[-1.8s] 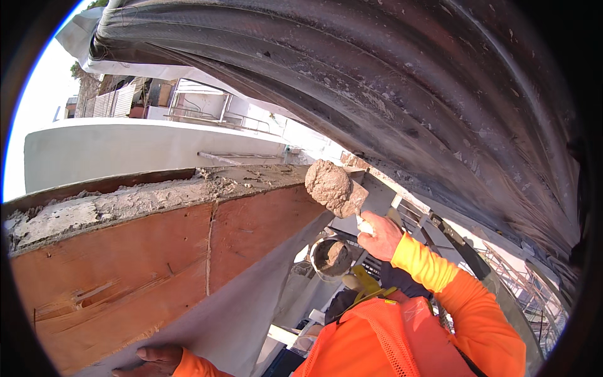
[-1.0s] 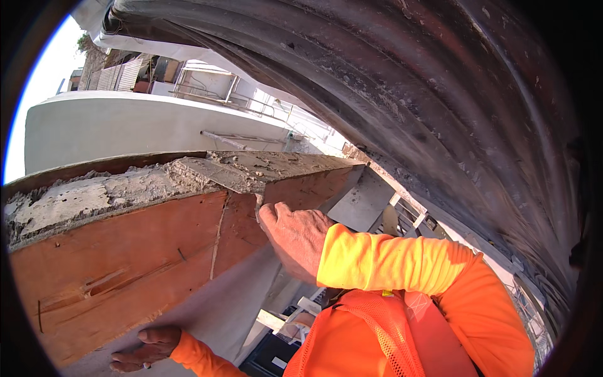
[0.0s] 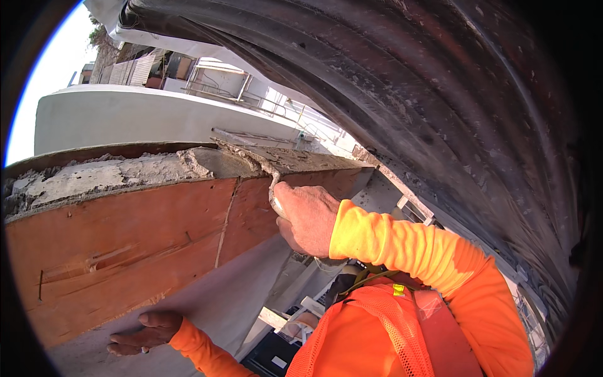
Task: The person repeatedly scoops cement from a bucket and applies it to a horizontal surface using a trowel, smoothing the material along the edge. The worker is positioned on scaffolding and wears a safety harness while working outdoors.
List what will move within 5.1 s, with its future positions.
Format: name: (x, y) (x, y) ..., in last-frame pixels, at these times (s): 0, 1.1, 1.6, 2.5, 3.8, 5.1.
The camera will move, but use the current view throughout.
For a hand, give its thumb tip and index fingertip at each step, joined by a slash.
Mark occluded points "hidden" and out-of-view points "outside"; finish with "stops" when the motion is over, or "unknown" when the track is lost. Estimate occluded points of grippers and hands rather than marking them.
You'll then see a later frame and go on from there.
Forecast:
steel trowel with wooden handle: (256, 161) (347, 174) (268, 169) (385, 233) (336, 256) (345, 170)
right hand: (283, 219)/(288, 202) (357, 217)/(361, 206) (311, 217)/(303, 202) (392, 262)/(399, 253) (342, 263)/(343, 258) (351, 210)/(349, 204)

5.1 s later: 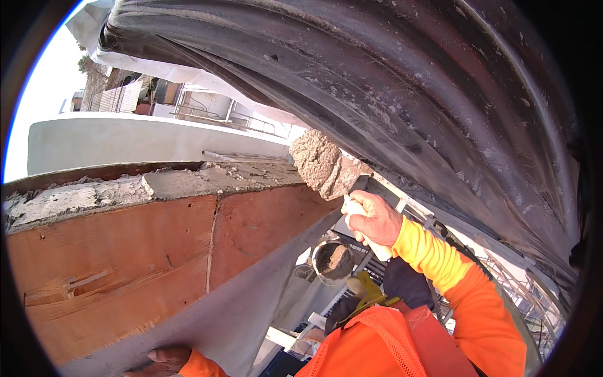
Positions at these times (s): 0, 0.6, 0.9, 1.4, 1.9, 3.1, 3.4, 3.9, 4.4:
steel trowel with wooden handle: (337, 179) (208, 132) (257, 148) (206, 145) (213, 63) (189, 181) (276, 228) (233, 173) (268, 167)
right hand: (348, 220)/(345, 214) (251, 210)/(254, 188) (272, 179)/(282, 181) (211, 163)/(221, 173) (200, 152)/(211, 131) (226, 177)/(256, 188) (337, 208)/(355, 220) (258, 166)/(278, 177) (284, 164)/(301, 172)

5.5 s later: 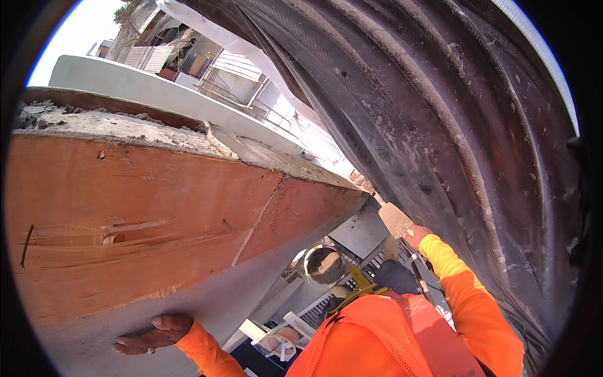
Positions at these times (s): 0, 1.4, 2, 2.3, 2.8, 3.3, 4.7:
steel trowel with wooden handle: (397, 222) (373, 281) (337, 264) (334, 265) (327, 266) stops
left hand: (152, 317)/(117, 336) (225, 328)/(207, 327) (327, 322)/(321, 311) (328, 323)/(322, 312) (329, 324)/(323, 314) stops
right hand: (405, 236)/(411, 229) (373, 302)/(381, 295) (325, 277)/(329, 273) stops

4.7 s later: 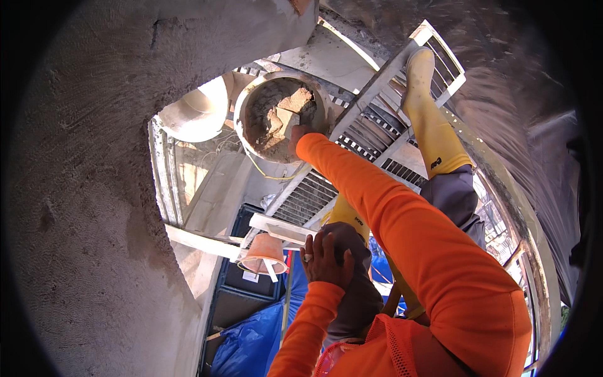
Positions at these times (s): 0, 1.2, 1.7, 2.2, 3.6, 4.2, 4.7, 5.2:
steel trowel with wooden handle: (288, 121) (569, 169) hidden hidden hidden hidden hidden hidden
right hand: (296, 145)/(299, 140) (549, 276)/(553, 238) unknown

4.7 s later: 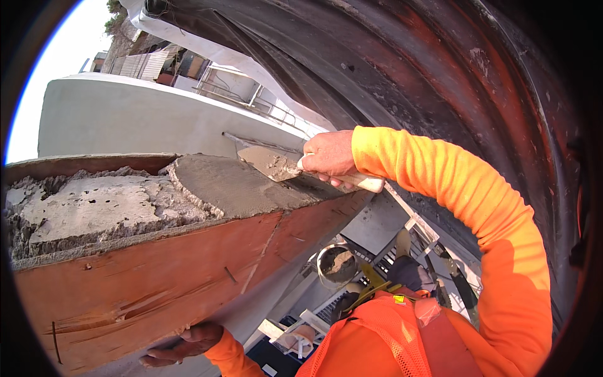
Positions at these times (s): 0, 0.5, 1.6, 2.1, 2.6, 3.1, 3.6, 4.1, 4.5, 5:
steel trowel with wooden handle: (278, 166) (221, 148) (301, 177) (305, 181) (355, 227) (346, 224) (438, 244) (438, 248) (434, 269) (359, 280)
left hand: (183, 334)/(148, 352) (183, 333)/(148, 351) (185, 334)/(149, 352) (180, 334)/(145, 349) (178, 336)/(144, 346) (183, 332)/(146, 350) (183, 330)/(146, 349) (182, 315)/(142, 331) (244, 344)/(227, 343) (214, 343)/(196, 350)
right hand: (305, 166)/(319, 176) (281, 149)/(292, 160) (323, 172)/(332, 184) (331, 184)/(345, 195) (385, 218)/(395, 226) (385, 228)/(396, 237) (446, 254)/(451, 247) (441, 263)/(448, 257) (435, 284)/(440, 282) (359, 297)/(365, 289)

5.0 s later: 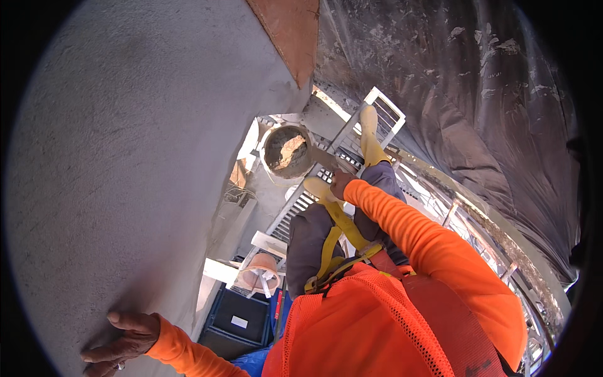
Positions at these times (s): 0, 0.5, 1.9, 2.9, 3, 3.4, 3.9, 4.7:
steel trowel with wooden handle: (326, 160) (302, 156) (327, 145) outside hidden hidden hidden hidden
left hand: (110, 313)/(81, 340) (135, 250)/(103, 256) (131, 291)/(99, 313) unknown
right hand: (332, 184)/(336, 173) (295, 172)/(297, 172) (351, 170)/(346, 159) outside unknown

